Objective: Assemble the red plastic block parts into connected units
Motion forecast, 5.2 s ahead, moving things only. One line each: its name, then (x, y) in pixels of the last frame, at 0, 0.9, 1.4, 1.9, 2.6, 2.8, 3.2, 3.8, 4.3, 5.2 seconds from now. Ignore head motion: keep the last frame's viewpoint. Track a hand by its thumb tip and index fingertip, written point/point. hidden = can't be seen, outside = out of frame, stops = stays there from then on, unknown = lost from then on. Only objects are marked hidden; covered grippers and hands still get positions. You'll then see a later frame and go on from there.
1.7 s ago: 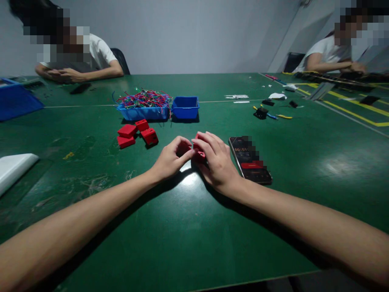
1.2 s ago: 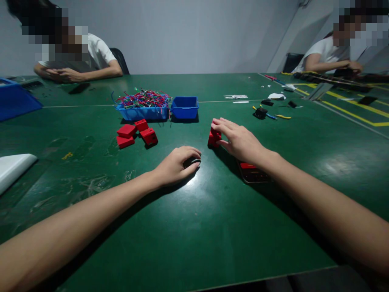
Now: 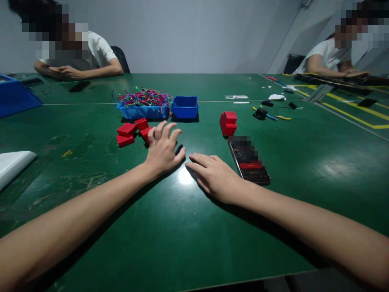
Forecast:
red U-shaped base block: (144, 130) (187, 145) (190, 142) (195, 152) (195, 158) (194, 157) (196, 157) stops
left hand: (184, 148)/(182, 136) (193, 163)/(198, 154) (191, 157)/(191, 149) (190, 155)/(186, 160) (191, 159)/(192, 156) (190, 155)/(191, 157) (190, 153)/(190, 158) (191, 152)/(190, 158) (192, 153)/(191, 158) (192, 152)/(193, 156)
right hand: (195, 175)/(185, 167) (197, 167)/(187, 151) (198, 151)/(195, 140) (195, 150)/(190, 150) (192, 153)/(189, 158) (192, 152)/(189, 157) (195, 151)/(189, 155) stops

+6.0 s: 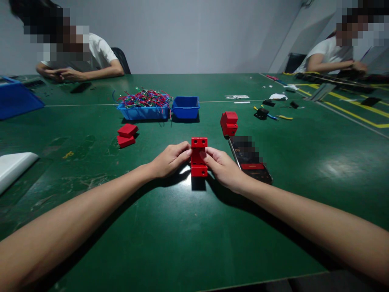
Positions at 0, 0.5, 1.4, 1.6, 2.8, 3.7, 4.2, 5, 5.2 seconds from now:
red U-shaped base block: (199, 157) (201, 156) (198, 161) (192, 148) (196, 157) (192, 143) (192, 142) (197, 141) (197, 141)
left hand: (193, 152)/(191, 158) (193, 153)/(193, 157) (193, 156)/(195, 143) (190, 142)/(187, 141) (193, 164)/(193, 146) (190, 142)/(185, 131) (191, 145)/(187, 134) (190, 149)/(188, 129) (190, 150)/(188, 131)
right hand: (197, 152)/(190, 155) (199, 150)/(192, 155) (200, 145)/(196, 158) (202, 145)/(200, 145) (199, 147)/(196, 145) (199, 147)/(201, 144) (205, 139)/(202, 153) (210, 137)/(199, 150) (209, 138)/(199, 149)

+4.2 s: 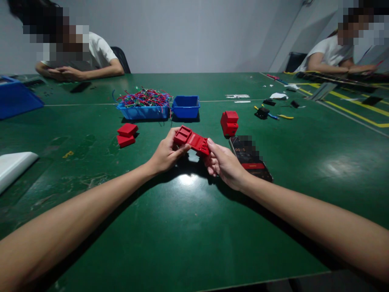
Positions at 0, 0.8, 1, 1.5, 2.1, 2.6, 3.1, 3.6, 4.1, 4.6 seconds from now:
red U-shaped base block: (193, 141) (197, 140) (197, 140) (195, 141) (193, 142) (196, 142) (200, 140) (191, 149) (189, 156) (200, 147)
left hand: (192, 144)/(188, 133) (191, 148)/(189, 127) (191, 149)/(188, 130) (191, 146)/(187, 133) (183, 132)/(185, 146) (188, 136)/(182, 150) (192, 141)/(181, 157) (189, 142)/(189, 148) (189, 146)/(185, 141) (166, 129)/(157, 121)
right hand: (206, 138)/(203, 152) (211, 136)/(200, 150) (210, 137)/(200, 149) (202, 143)/(199, 142) (198, 145)/(200, 150) (201, 148)/(204, 151) (207, 142)/(203, 151) (194, 161)/(199, 157) (191, 160)/(193, 162) (200, 148)/(202, 154)

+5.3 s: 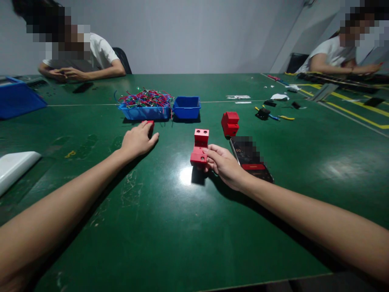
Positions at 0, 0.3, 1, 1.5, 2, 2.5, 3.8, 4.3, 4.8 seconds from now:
red U-shaped base block: (200, 148) (206, 145) (198, 155) (201, 151) (188, 144) (190, 147) stops
small red insert module: hidden hidden (183, 148) (193, 147) (207, 144) (208, 142) (209, 149) (208, 145) (211, 145)
small red insert module: (149, 124) (196, 148) hidden hidden (199, 150) stops
left hand: (159, 134)/(154, 124) (185, 157)/(191, 145) (185, 155)/(184, 141) (201, 176)/(196, 130) (195, 162)/(185, 130) (193, 165)/(188, 133) stops
right hand: (200, 148)/(201, 153) (204, 145)/(204, 147) (199, 154)/(193, 157) (200, 150)/(196, 149) (209, 143)/(209, 139) (204, 147)/(209, 141) (216, 134)/(207, 139) (203, 145)/(208, 135) (221, 131)/(204, 145)

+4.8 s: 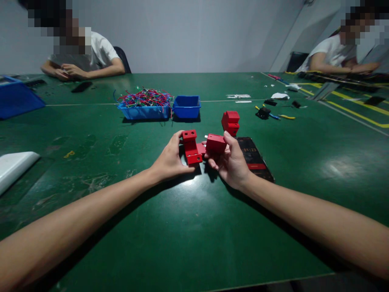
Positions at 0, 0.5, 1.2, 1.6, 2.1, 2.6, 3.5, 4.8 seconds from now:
small red insert module: (216, 144) (209, 143) (210, 140) (210, 143) (212, 146) (210, 145) (203, 148) (204, 150)
left hand: (195, 167)/(190, 132) (195, 166)/(189, 132) (196, 166)/(189, 131) (197, 165)/(191, 131) (198, 167)/(191, 132) (195, 169)/(189, 134) (199, 171)/(198, 133) (200, 171)/(200, 134)
right hand: (224, 130)/(206, 144) (214, 133)/(208, 146) (208, 146)/(214, 139) (208, 144)/(215, 139) (217, 136)/(214, 139) (199, 151)/(204, 136) (200, 162)/(201, 135) (204, 162)/(202, 135)

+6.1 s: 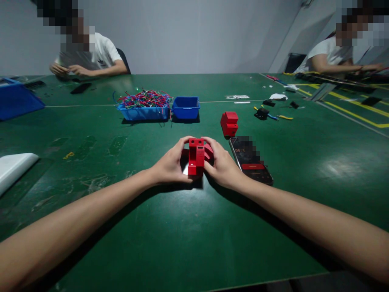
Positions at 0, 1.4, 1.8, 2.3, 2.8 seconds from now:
red U-shaped base block: (193, 158) (188, 150) stops
small red insert module: (200, 154) (195, 145) stops
left hand: (196, 179)/(197, 140) (195, 167)/(189, 135) stops
right hand: (204, 160)/(199, 140) (214, 159)/(214, 144) (211, 154)/(216, 135) (203, 151)/(211, 138) (203, 149)/(209, 140)

